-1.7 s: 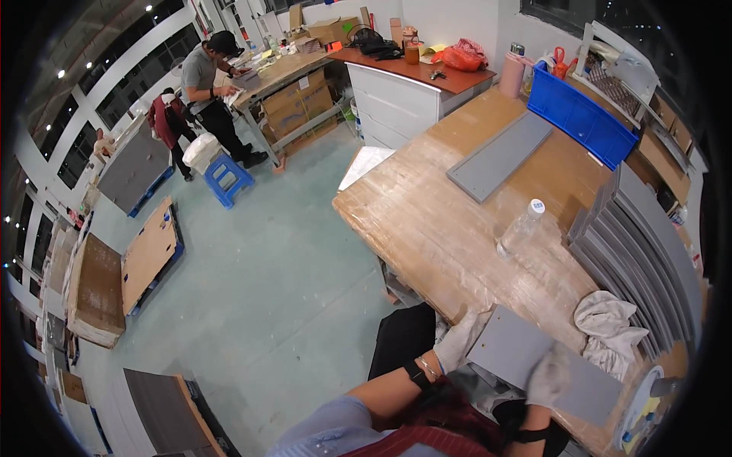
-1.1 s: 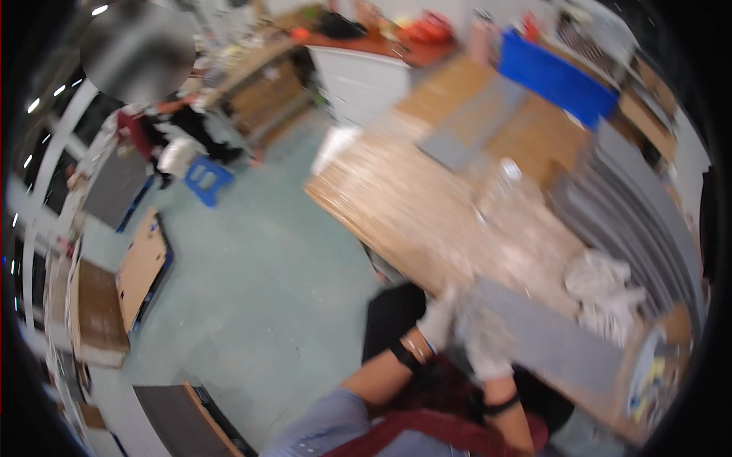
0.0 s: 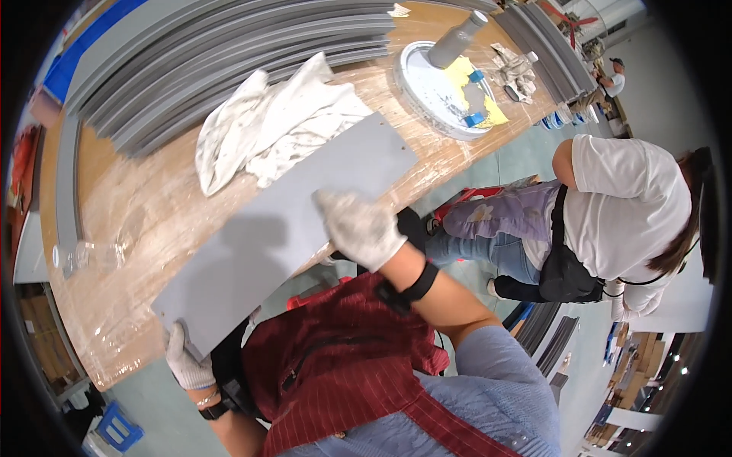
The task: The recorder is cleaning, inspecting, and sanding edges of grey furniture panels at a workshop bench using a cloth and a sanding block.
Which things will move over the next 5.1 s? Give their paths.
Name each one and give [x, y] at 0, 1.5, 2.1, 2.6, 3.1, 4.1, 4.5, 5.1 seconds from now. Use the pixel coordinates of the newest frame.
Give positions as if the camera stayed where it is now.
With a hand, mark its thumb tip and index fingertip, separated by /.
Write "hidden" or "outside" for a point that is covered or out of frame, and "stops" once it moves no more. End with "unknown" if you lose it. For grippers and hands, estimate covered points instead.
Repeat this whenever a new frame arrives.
grey furniture panel: [280, 228] [289, 225] [288, 231] [270, 221] [263, 236] [238, 393] [208, 371] [247, 352]
blue sanding block: [474, 119] [482, 115] [482, 107] [480, 106] [497, 133] [148, 410] outside [78, 316]
left hand: [174, 324]/[174, 304] [155, 325]/[165, 316] [154, 327]/[165, 319] [153, 326]/[152, 317] [132, 357]/[145, 320] [156, 397]/[185, 339] [153, 390]/[178, 329] [232, 407]/[190, 341]
right hand: [334, 211]/[328, 195] [477, 121]/[485, 117] [484, 108]/[490, 105] [476, 112]/[481, 113] [472, 181]/[479, 121] [174, 380]/[137, 362] [258, 434]/[216, 433] [140, 295]/[83, 243]

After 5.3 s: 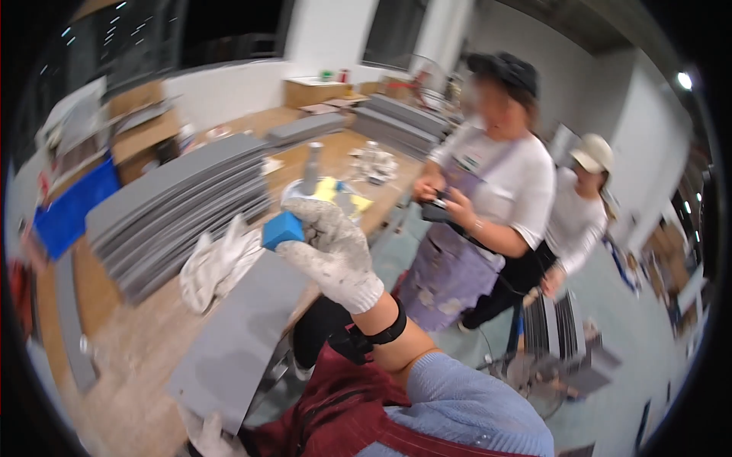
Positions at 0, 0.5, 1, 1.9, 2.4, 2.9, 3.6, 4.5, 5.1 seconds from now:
grey furniture panel: [244, 334] [277, 301] [257, 322] [227, 377] [234, 320] [249, 321] [245, 343] stops
blue sanding block: [282, 231] [484, 251] [411, 266] [157, 374] [176, 387] [191, 371] [266, 262] [316, 215] [311, 250]
left hand: [218, 420]/[194, 390] [205, 408]/[199, 389] [209, 404]/[204, 385] [229, 398]/[212, 381] [219, 396]/[207, 379] [214, 410]/[197, 394] [176, 430]/[169, 425] [161, 426]/[138, 420] [164, 414]/[160, 415]
right hand: [275, 256]/[278, 214] [493, 260]/[476, 231] [417, 276]/[405, 248] [168, 377]/[162, 371] [187, 389]/[166, 368] [202, 372]/[183, 352] [264, 271]/[259, 257] [315, 218]/[315, 214] [311, 250]/[316, 250]

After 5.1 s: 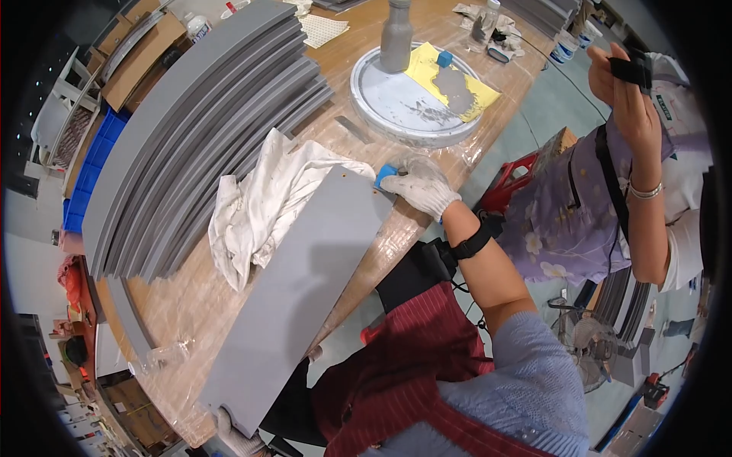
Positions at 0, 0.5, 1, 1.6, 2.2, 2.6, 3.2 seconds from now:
grey furniture panel: [300, 291] [297, 285] [298, 285] [300, 291] [281, 355] [259, 419] [262, 447]
blue sanding block: [387, 177] [405, 177] [400, 168] [345, 283] [299, 432] [294, 449] outside
left hand: [219, 409]/[217, 398] [222, 402]/[228, 391] [227, 404]/[231, 392] [230, 407]/[232, 392] [241, 429]/[235, 403] [240, 441]/[229, 415] [241, 448]/[237, 433]
right hand: [386, 182]/[395, 172] [406, 179]/[412, 168] [399, 180]/[407, 164] [350, 289]/[345, 270] [309, 423]/[292, 420] [306, 450]/[284, 446] outside

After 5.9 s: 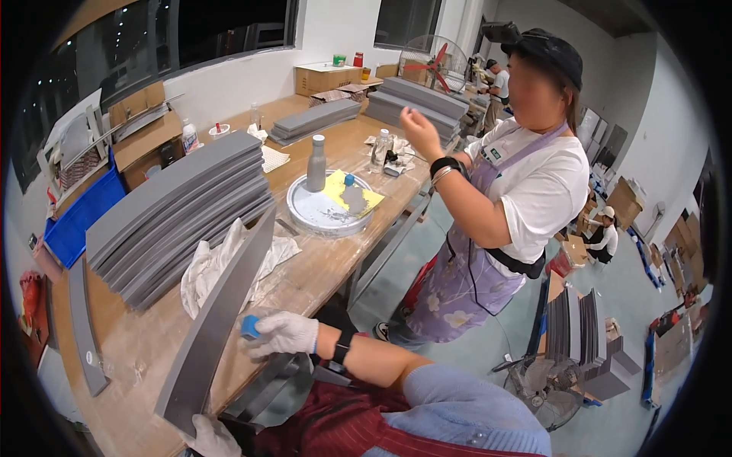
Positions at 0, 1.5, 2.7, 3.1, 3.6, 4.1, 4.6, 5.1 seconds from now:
grey furniture panel: [217, 320] [143, 366] [167, 384] [174, 400] [173, 393] [198, 372] [222, 354] [232, 346]
blue sanding block: [250, 327] [153, 437] [115, 370] [128, 384] [149, 354] [207, 279] [242, 240] [268, 216]
left hand: [191, 414]/[170, 392] [192, 392]/[147, 387] [154, 410]/[152, 387] [174, 417]/[160, 390] [175, 418]/[164, 393] [174, 428]/[163, 413] [162, 429]/[153, 420] [152, 430]/[145, 423]
right hand: [258, 326]/[241, 320] [160, 431]/[136, 431] [124, 377]/[106, 357] [138, 391]/[117, 374] [154, 363]/[144, 342] [204, 285]/[204, 276] [243, 242]/[243, 238] [268, 217]/[268, 214]

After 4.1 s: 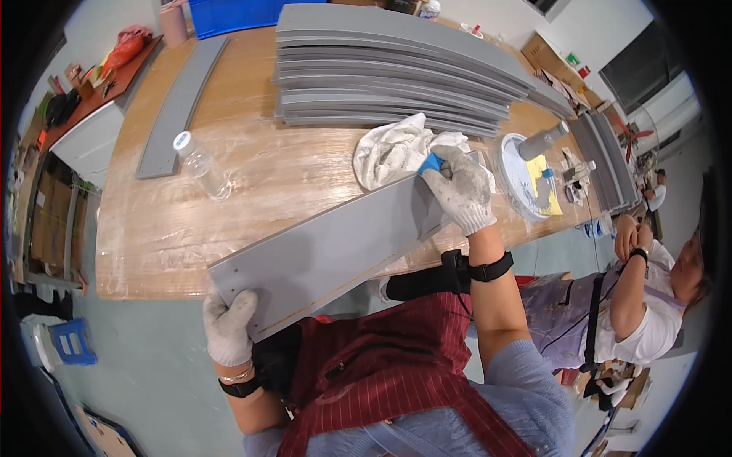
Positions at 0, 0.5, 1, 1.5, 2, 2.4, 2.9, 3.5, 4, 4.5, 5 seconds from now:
grey furniture panel: [337, 249] [348, 232] [347, 223] [336, 228] [335, 228] [344, 226] [339, 224] [344, 220] [362, 226] [359, 246] [342, 276]
blue sanding block: [430, 165] [472, 149] [498, 145] [493, 142] [479, 153] [489, 189] [504, 187] [474, 199] [436, 222] [394, 280] [336, 363]
left hand: [249, 297]/[242, 267] [220, 280]/[209, 258] [200, 271]/[190, 252] [205, 265]/[170, 246] [190, 271]/[172, 257] [208, 249]/[215, 244] [207, 251]/[213, 251] [213, 254]/[217, 250] [226, 267]/[230, 256] [259, 275]/[277, 258] [280, 283]/[291, 254]
right hand: [424, 168]/[425, 157] [469, 155]/[468, 150] [492, 149]/[491, 146] [486, 148]/[483, 141] [476, 159]/[476, 157] [486, 195]/[484, 194] [496, 191]/[497, 189] [460, 208]/[471, 194] [427, 230]/[434, 216] [389, 287]/[395, 263] [355, 341]/[355, 321]

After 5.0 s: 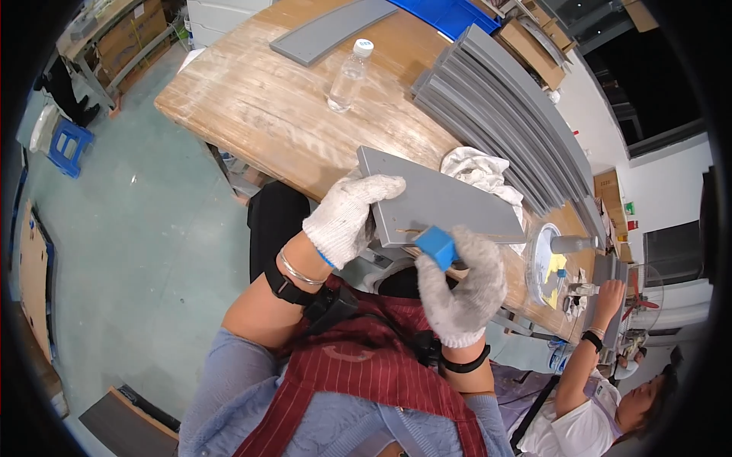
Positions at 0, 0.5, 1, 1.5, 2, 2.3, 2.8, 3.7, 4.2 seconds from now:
grey furniture panel: [440, 208] [451, 217] [448, 209] [457, 219] [442, 206] [417, 220] [432, 203] [392, 199] [332, 203]
blue sanding block: [436, 247] [389, 289] [398, 296] [446, 280] [389, 264] [379, 136] [479, 224] [544, 284] [544, 284]
white cloth: [480, 174] [480, 174] [480, 174] [480, 174] [480, 174] [480, 174] [480, 174] [480, 174] [499, 196]
left hand: [398, 180]/[406, 172] [411, 192]/[421, 191] [412, 185]/[422, 188] [425, 198]/[431, 197] [351, 153]/[402, 166] [331, 147]/[390, 164] [321, 140]/[353, 155] [252, 202]/[257, 178] [187, 242]/[187, 210]
right hand: [424, 259]/[450, 233] [405, 287]/[410, 270] [422, 282]/[425, 260] [443, 279]/[461, 252] [396, 276]/[390, 246] [388, 153]/[386, 127] [470, 233]/[467, 219] [517, 228]/[526, 224] [519, 199]/[521, 196]

